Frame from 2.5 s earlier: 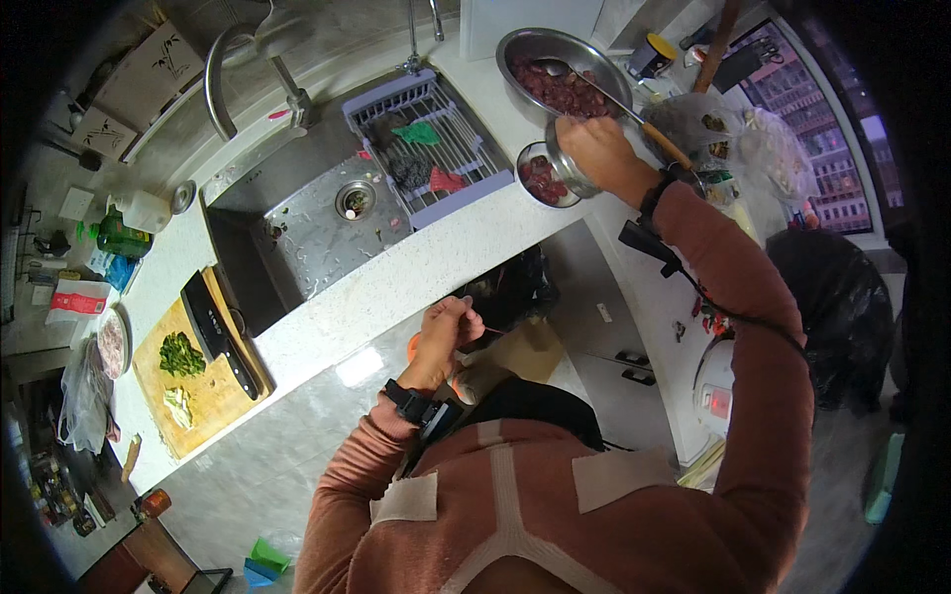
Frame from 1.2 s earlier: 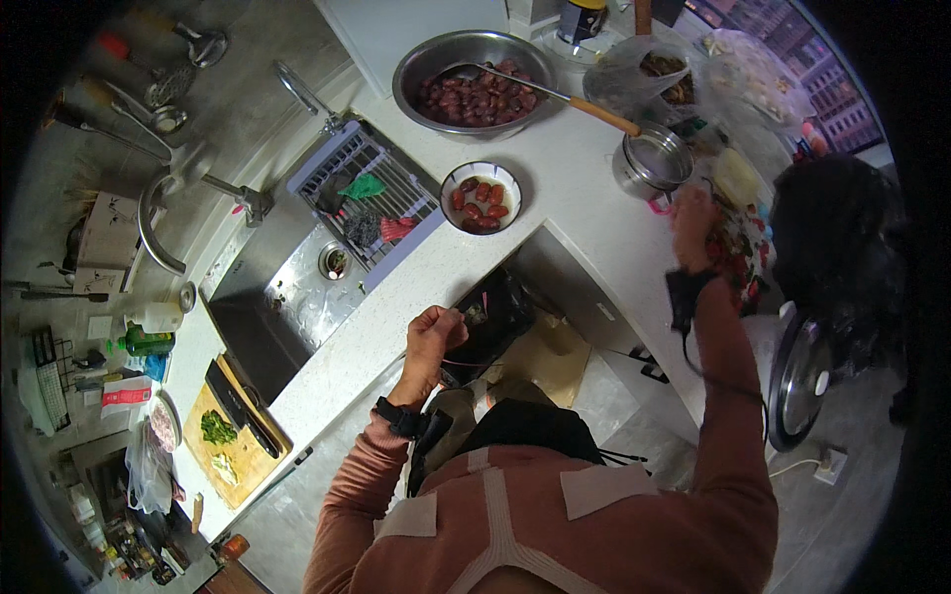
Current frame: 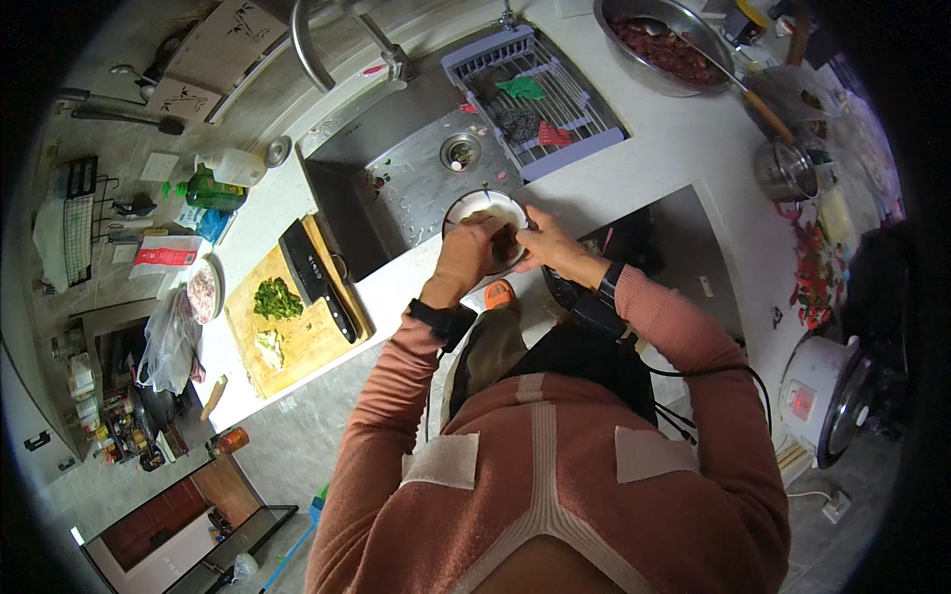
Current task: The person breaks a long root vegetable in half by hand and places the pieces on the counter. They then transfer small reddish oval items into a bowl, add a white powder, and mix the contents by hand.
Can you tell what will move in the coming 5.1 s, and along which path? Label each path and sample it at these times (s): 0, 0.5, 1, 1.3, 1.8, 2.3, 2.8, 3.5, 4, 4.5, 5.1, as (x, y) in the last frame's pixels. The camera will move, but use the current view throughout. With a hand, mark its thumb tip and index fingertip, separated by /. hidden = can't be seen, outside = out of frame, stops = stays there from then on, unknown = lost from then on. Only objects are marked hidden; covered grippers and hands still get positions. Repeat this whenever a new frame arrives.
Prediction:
small white bowl with dark rim: (484, 232) (463, 236) (431, 247) (386, 294) (273, 417) (236, 463) (228, 452) (214, 431) (200, 434) (203, 447) (208, 450)
bunch of red dates: (501, 241) (477, 232) (432, 237) (403, 282) (278, 409) (233, 465) (223, 451) (209, 430) (203, 434) (210, 441) (215, 443)
blue and white powder bag: (207, 221) (207, 221) (207, 221) (207, 221) (207, 221) (207, 221) (225, 196) (230, 205) (166, 263) (193, 427) (201, 425)
left hand: (507, 251)/(512, 226) (486, 256)/(491, 227) (465, 273)/(457, 267) (426, 332)/(415, 329) (283, 426)/(286, 409) (254, 472)/(252, 460) (247, 469)/(247, 455) (229, 449)/(233, 435) (217, 443)/(217, 430) (217, 449)/(217, 434) (221, 453)/(220, 436)
right hand: (516, 233)/(511, 215) (498, 236)/(489, 219) (477, 239)/(465, 222) (425, 272)/(411, 262) (295, 388)/(289, 374) (215, 276)/(227, 281) (221, 197)/(236, 186) (226, 194)/(234, 188) (150, 261)/(148, 248) (182, 425)/(190, 422) (189, 428)/(197, 421)

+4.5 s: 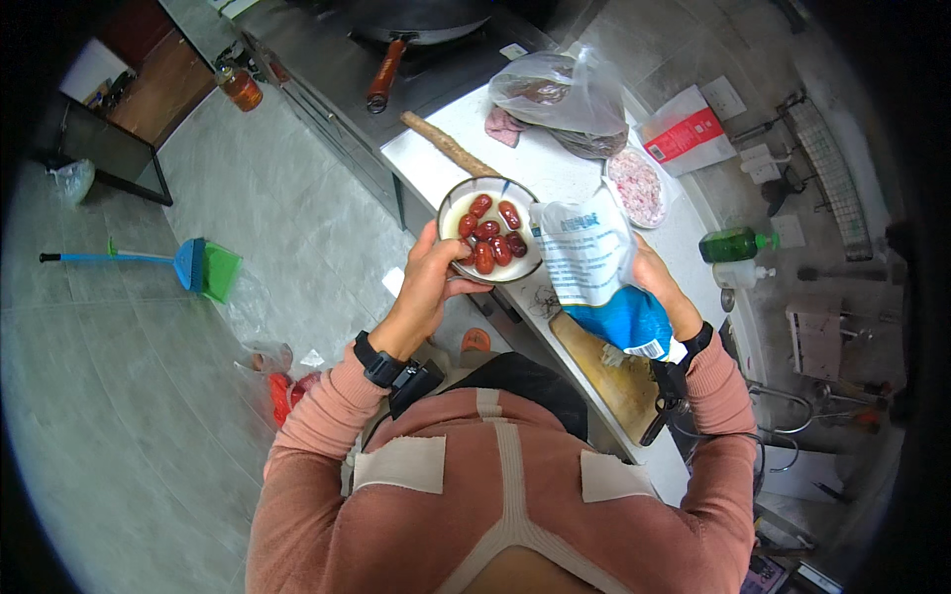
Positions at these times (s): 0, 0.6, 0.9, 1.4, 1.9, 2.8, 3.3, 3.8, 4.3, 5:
small white bowl with dark rim: (492, 229) (476, 239) (488, 229) (514, 219) (479, 201) (244, 124) (352, 160) (458, 188) stops
bunch of red dates: (490, 235) (477, 245) (479, 236) (511, 222) (480, 203) (242, 129) (354, 165) (458, 189) stops
blue and white powder bag: (602, 278) (592, 290) (540, 319) (698, 243) (712, 212) stops
clear jar of white powder: hidden hidden hidden hidden hidden outside (587, 46) (549, 269) (534, 247) (510, 293)
gold jar lid: hidden hidden hidden hidden hidden hidden hidden (582, 250) (543, 238) (491, 276)
left hand: (465, 245)/(469, 220) (458, 256)/(461, 224) (455, 249)/(460, 217) (448, 243)/(457, 213) (416, 234)/(423, 215) (230, 173)/(241, 149) (330, 190)/(347, 174) (436, 201)/(444, 192) (437, 235)/(430, 251) (475, 289)/(515, 273)
right hand: (607, 246)/(577, 234) (595, 261)/(567, 242) (566, 286)/(572, 289) (725, 255)/(725, 261) (717, 217)/(730, 215) outside unknown

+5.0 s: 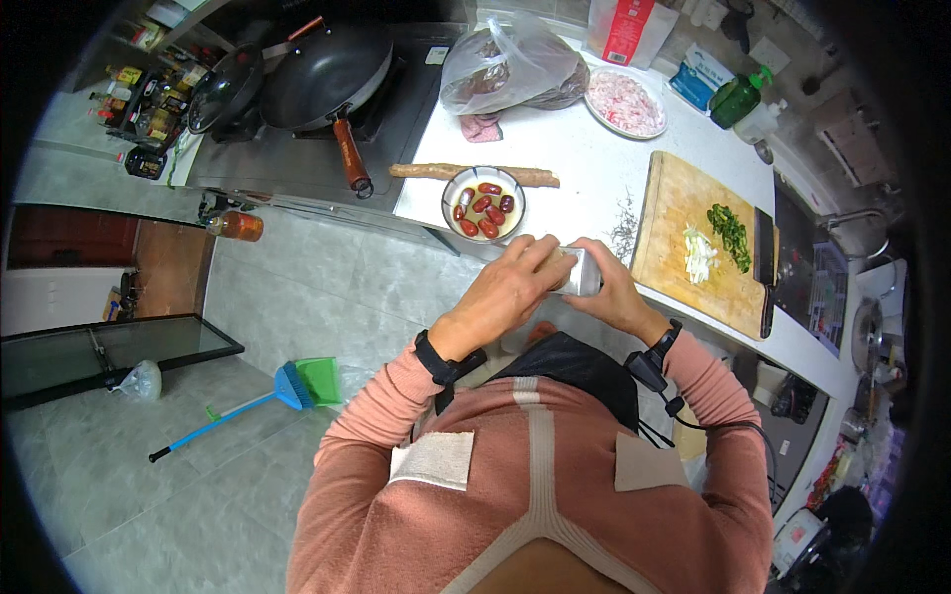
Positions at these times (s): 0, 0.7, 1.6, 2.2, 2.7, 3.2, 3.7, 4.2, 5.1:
small white bowl with dark rim: (483, 205) (483, 205) (483, 205) (483, 205) (483, 205) (483, 205) (483, 205) (484, 204) (734, 402)
bunch of red dates: (483, 209) (483, 209) (483, 209) (483, 209) (483, 209) (483, 209) (483, 209) (483, 208) (746, 414)
clear jar of white powder: (578, 272) (545, 204) (541, 202) (541, 236) (575, 271) (588, 43) hidden hidden hidden
gold jar lid: (553, 269) (455, 243) (455, 238) (504, 223) (542, 252) (593, 11) hidden hidden hidden
left hand: (546, 290)/(571, 257) (442, 214)/(450, 233) (445, 215)/(456, 221) (518, 216)/(503, 210) (550, 274)/(568, 227) (472, 225)/(471, 216) (425, 276)/(430, 278) (468, 230)/(458, 211) (707, 392)/(729, 367)
right hand: (571, 297)/(574, 242) (564, 230)/(561, 171) (560, 228)/(565, 173) (546, 264)/(553, 204) (556, 301)/(582, 240) (591, 69)/(624, 18) outside (501, 35)/(497, 16) (727, 407)/(723, 372)

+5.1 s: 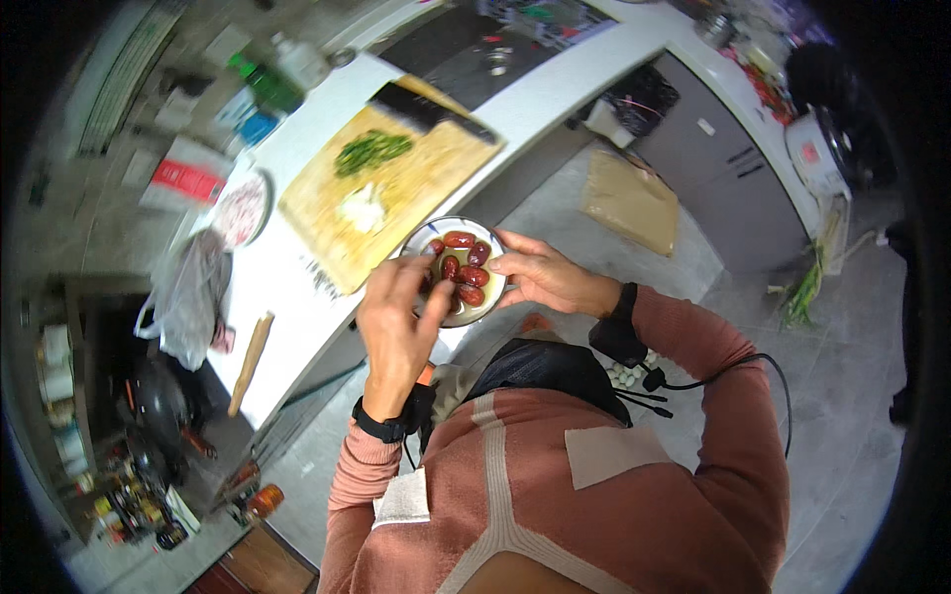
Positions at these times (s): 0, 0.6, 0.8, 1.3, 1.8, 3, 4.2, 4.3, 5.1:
small white bowl with dark rim: (453, 272) (615, 133) (626, 92) (600, 54) (568, 62) (567, 63) (565, 69) stops
bunch of red dates: (461, 269) (632, 138) (646, 92) (616, 44) (573, 63) (568, 65) (575, 66) stops
left hand: (447, 290)/(427, 254) (600, 171)/(615, 149) (614, 124)/(627, 110) (592, 82)/(599, 74) (572, 100)/(562, 85) (569, 92)/(560, 80) (566, 91)/(559, 74) (569, 93)/(564, 77) (552, 87)/(548, 69)
right hand: (495, 258)/(470, 237) (634, 152)/(611, 141) (645, 115)/(624, 106) (613, 69)/(594, 66) (582, 74)/(565, 74) (583, 76)/(572, 82) (588, 74)/(579, 82) (588, 75)/(579, 83) (580, 80)/(569, 87)

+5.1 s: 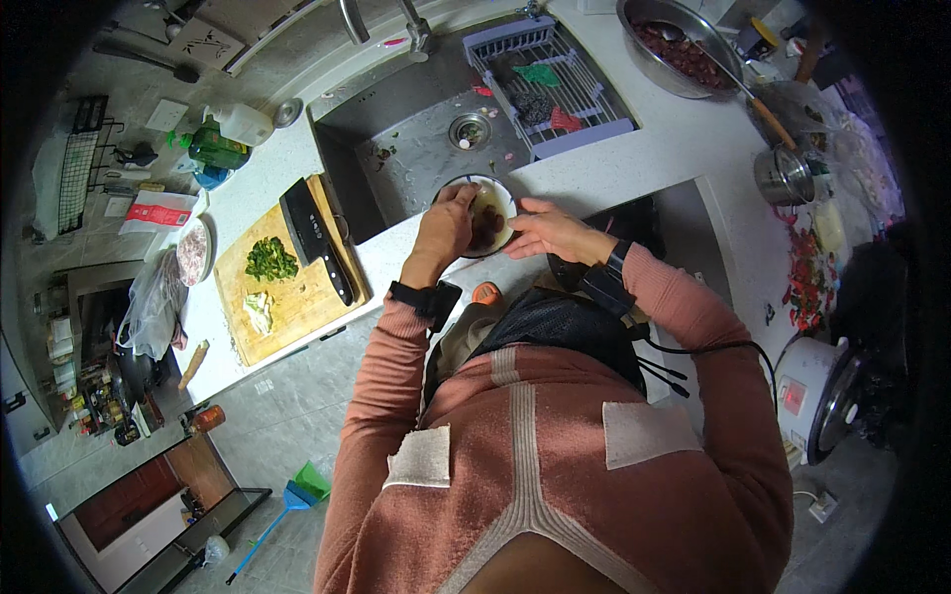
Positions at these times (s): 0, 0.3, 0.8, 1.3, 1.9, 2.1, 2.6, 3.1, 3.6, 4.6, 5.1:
bunch of red dates: (486, 227) (487, 219) (486, 215) (483, 219) (479, 220) (482, 224) (484, 223) (467, 219) (458, 217) (446, 216) (471, 231)
left hand: (474, 217)/(481, 190) (487, 228)/(489, 203) (488, 226)/(492, 202) (485, 228)/(495, 207) (485, 232)/(491, 203) (469, 224)/(485, 204) (488, 238)/(497, 203) (470, 222)/(472, 199) (460, 223)/(465, 188) (443, 232)/(456, 193) (468, 232)/(479, 204)
right hand: (509, 220)/(512, 209) (507, 220)/(508, 208) (507, 222)/(516, 205) (506, 219)/(502, 212) (500, 224)/(499, 212) (504, 221)/(498, 216) (510, 248)/(495, 232) (714, 275)/(708, 272) (841, 398)/(846, 395) (848, 398)/(854, 398) (844, 422)/(855, 412)

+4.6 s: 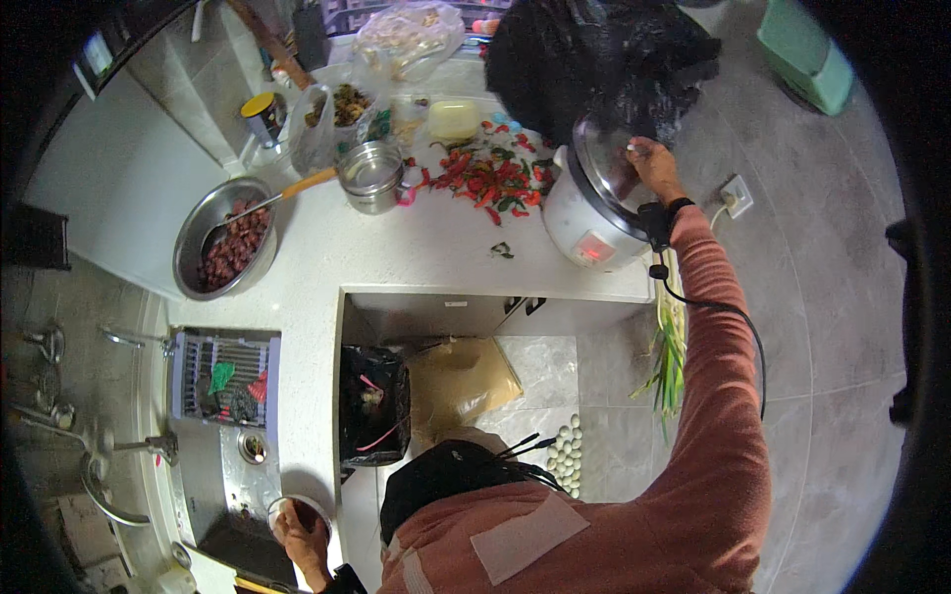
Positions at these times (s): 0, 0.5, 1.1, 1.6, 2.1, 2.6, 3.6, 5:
bunch of red dates: (303, 517) (317, 513) (307, 510) (303, 511) (314, 501) (309, 503) (309, 487) (295, 499)
rice cooker lid: (618, 166) (649, 157) (603, 226) (603, 226) (603, 226) (603, 226) (603, 226) hidden
left hand: (315, 524)/(288, 501) (318, 515)/(299, 497) (315, 523)/(290, 506) (302, 533)/(286, 515) (322, 504)/(310, 488) (313, 510)/(294, 500) (310, 484)/(304, 485) (302, 496)/(291, 498)
right hand: (629, 150)/(632, 140) (657, 148)/(652, 130) (374, 279)/(362, 274) (315, 453)/(320, 454) (316, 469)/(320, 470) (308, 434)/(314, 435) (324, 454)/(330, 455) (317, 498)/(302, 487)

